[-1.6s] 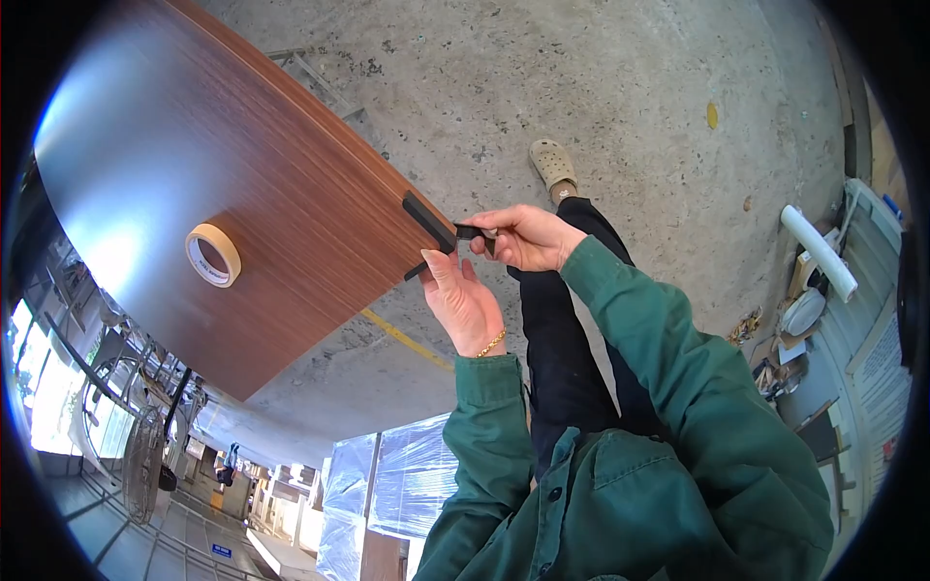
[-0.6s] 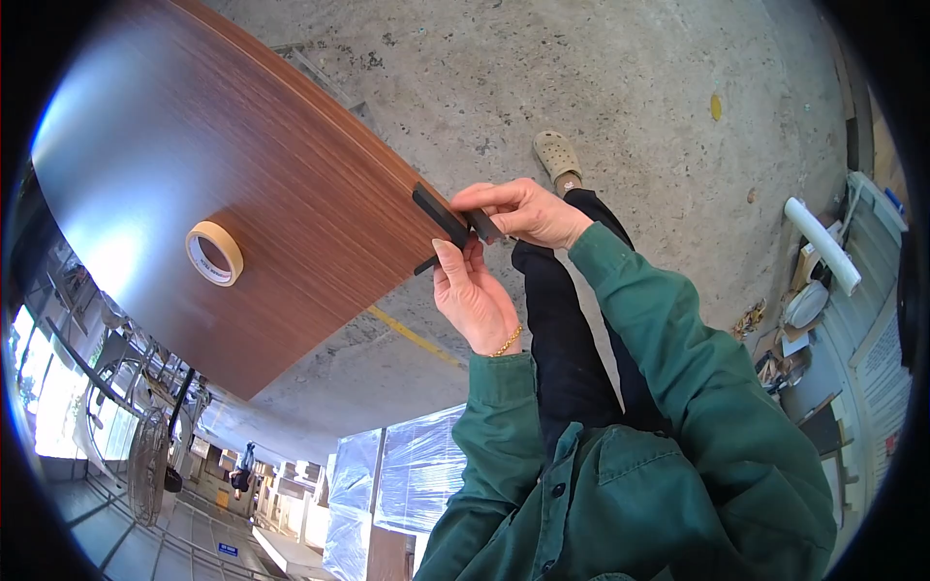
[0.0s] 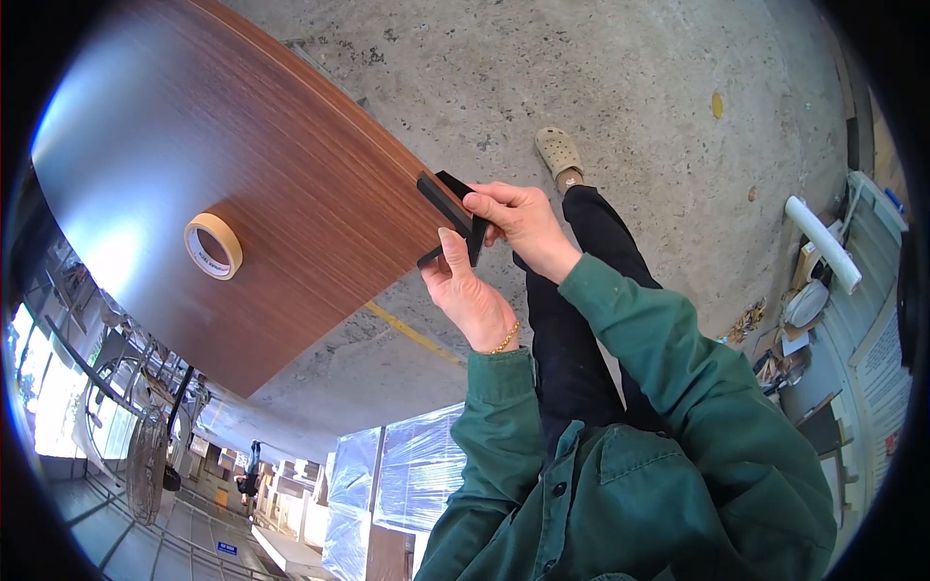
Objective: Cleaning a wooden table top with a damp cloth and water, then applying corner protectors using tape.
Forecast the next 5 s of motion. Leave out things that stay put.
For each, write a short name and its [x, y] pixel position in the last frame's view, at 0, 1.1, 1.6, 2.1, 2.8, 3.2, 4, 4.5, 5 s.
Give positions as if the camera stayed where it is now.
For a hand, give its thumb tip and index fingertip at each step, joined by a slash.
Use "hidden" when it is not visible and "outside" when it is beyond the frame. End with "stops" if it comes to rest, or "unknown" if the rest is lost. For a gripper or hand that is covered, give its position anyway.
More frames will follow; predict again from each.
roll of masking tape: [214, 245] [214, 245] [214, 245] [214, 245] [208, 241] [238, 419] hidden hidden outside
black corner protector: [453, 218] [453, 214] [477, 219] [480, 215] [492, 197] [494, 186] [487, 212] [494, 207] [486, 214]
left hand: [442, 239]/[438, 229] [441, 233]/[454, 208] [456, 221]/[456, 203] [490, 193]/[467, 189] [505, 178]/[492, 188] [501, 185]/[479, 185] [491, 203]/[466, 200] [493, 204]/[470, 199] [487, 211]/[466, 202]
right hand: [470, 200]/[460, 191] [485, 211]/[457, 194] [451, 202]/[456, 173] [450, 167]/[464, 152] [235, 268]/[228, 251] [174, 393]/[214, 389] outside outside outside

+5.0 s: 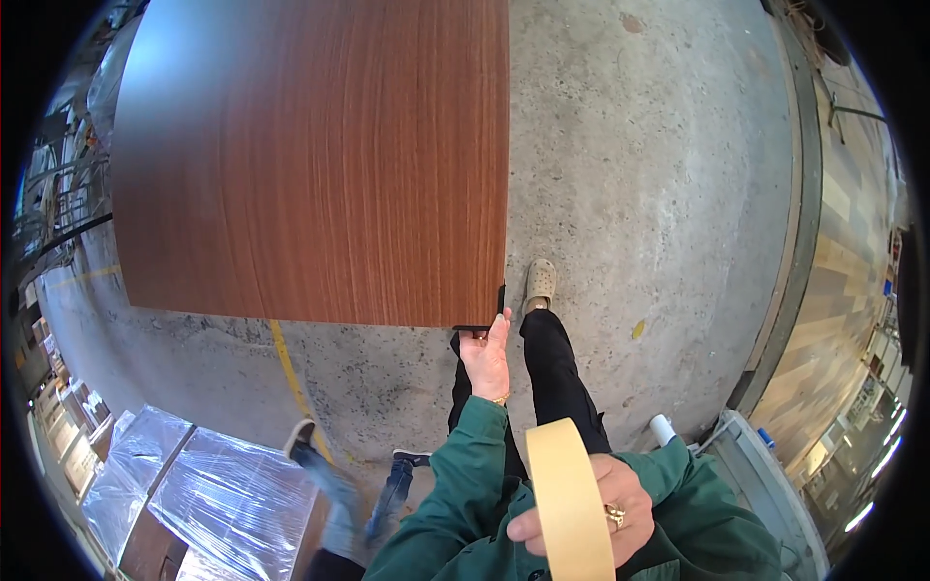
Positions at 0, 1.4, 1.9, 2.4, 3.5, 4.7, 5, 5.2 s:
roll of masking tape: [570, 501] [519, 272] [534, 304] [493, 284] hidden hidden hidden hidden
left hand: [499, 322]/[482, 307] [505, 320]/[483, 303] [498, 324]/[478, 307] [492, 332]/[478, 314] [444, 330]/[450, 306] [442, 333]/[446, 305] [393, 373]/[410, 300] [397, 357]/[411, 294]
right hand: [553, 546]/[577, 537] [470, 301]/[522, 301] [545, 312]/[538, 300] [481, 294]/[469, 280] [476, 298]/[456, 288] [456, 274]/[446, 270] [497, 254]/[488, 260] [527, 265]/[520, 272]

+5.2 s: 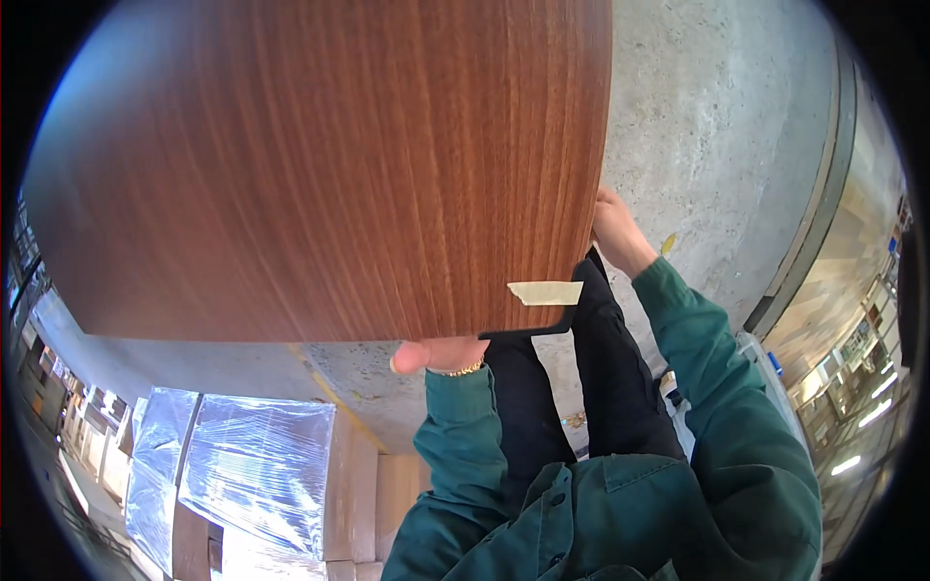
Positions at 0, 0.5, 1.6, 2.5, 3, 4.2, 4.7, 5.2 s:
roll of masking tape: hidden [585, 277] [539, 439] [480, 318] hidden hidden [563, 238] [604, 260]
left hand: [379, 383]/[387, 254] [388, 309]/[383, 241] [540, 417]/[534, 422] [516, 239]/[478, 119] [428, 307]/[482, 309] [457, 295]/[452, 256] [489, 279]/[485, 248] [370, 269]/[385, 247]
right hand: [568, 186]/[556, 195] [566, 301]/[572, 253] [528, 464]/[537, 432] [477, 346]/[467, 331] [465, 227]/[457, 198] [523, 166]/[509, 155] [590, 218]/[579, 218] [600, 244]/[592, 226]

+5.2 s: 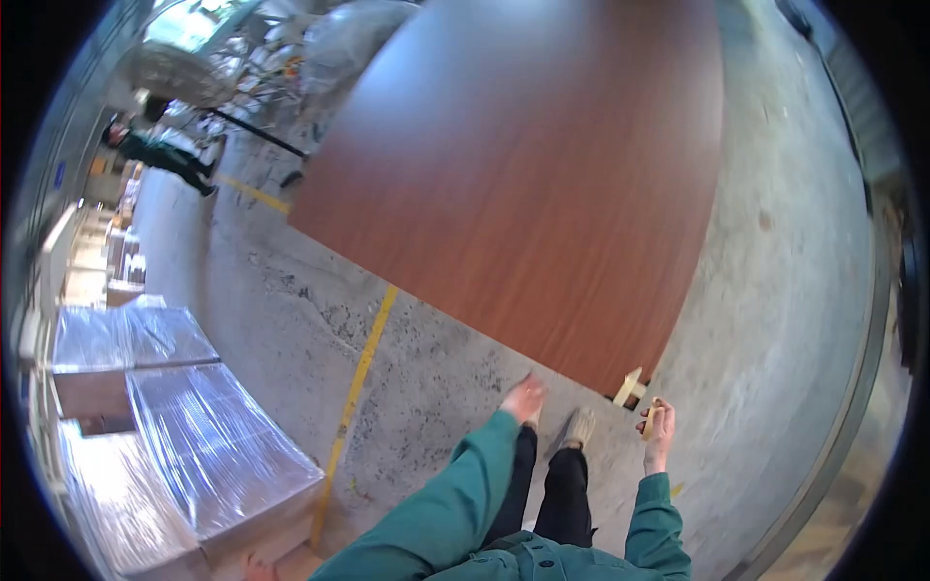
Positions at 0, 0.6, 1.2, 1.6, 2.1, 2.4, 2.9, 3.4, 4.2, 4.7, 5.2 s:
roll of masking tape: [651, 418] [561, 340] [458, 256] [357, 171] [361, 194] hidden hidden hidden outside outside outside
left hand: [529, 380]/[539, 377] [375, 510]/[385, 515] [264, 385]/[270, 389] [185, 319]/[190, 320] [243, 205]/[248, 210] [289, 124]/[295, 129] [322, 66]/[325, 72] [384, 11]/[382, 17] outside outside outside
right hand: [653, 407]/[651, 402] [690, 346]/[699, 349] [476, 236]/[476, 232] [363, 152]/[373, 146] [366, 183]/[371, 179] [376, 221]/[386, 220] [447, 98]/[456, 97] [470, 20]/[474, 19] outside outside outside

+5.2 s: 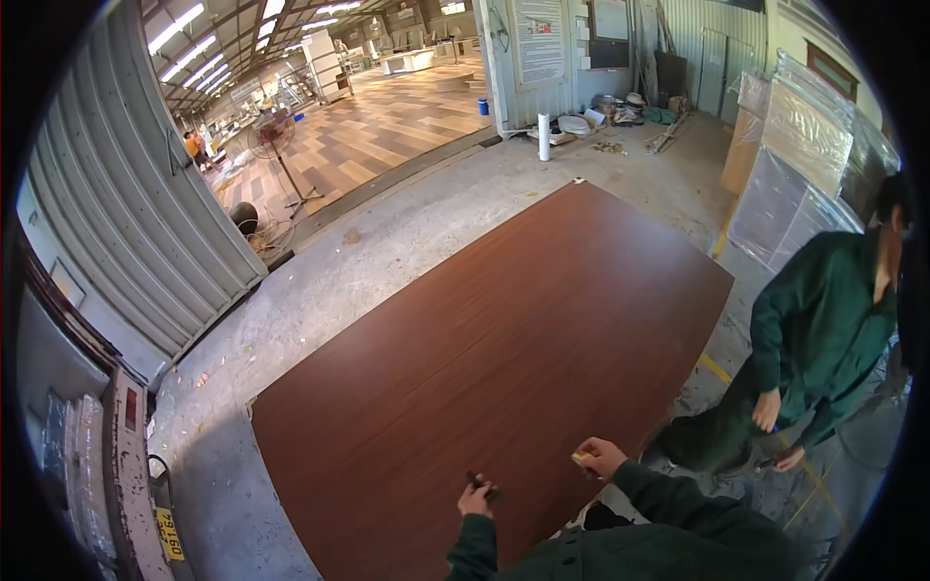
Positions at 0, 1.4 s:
roll of masking tape: [586, 460] [710, 339]
black plastic corner protector pieces: [481, 487] [692, 332]
left hand: [484, 487]/[478, 477] [687, 334]/[684, 334]
right hand: [580, 462]/[579, 454] [705, 322]/[703, 323]

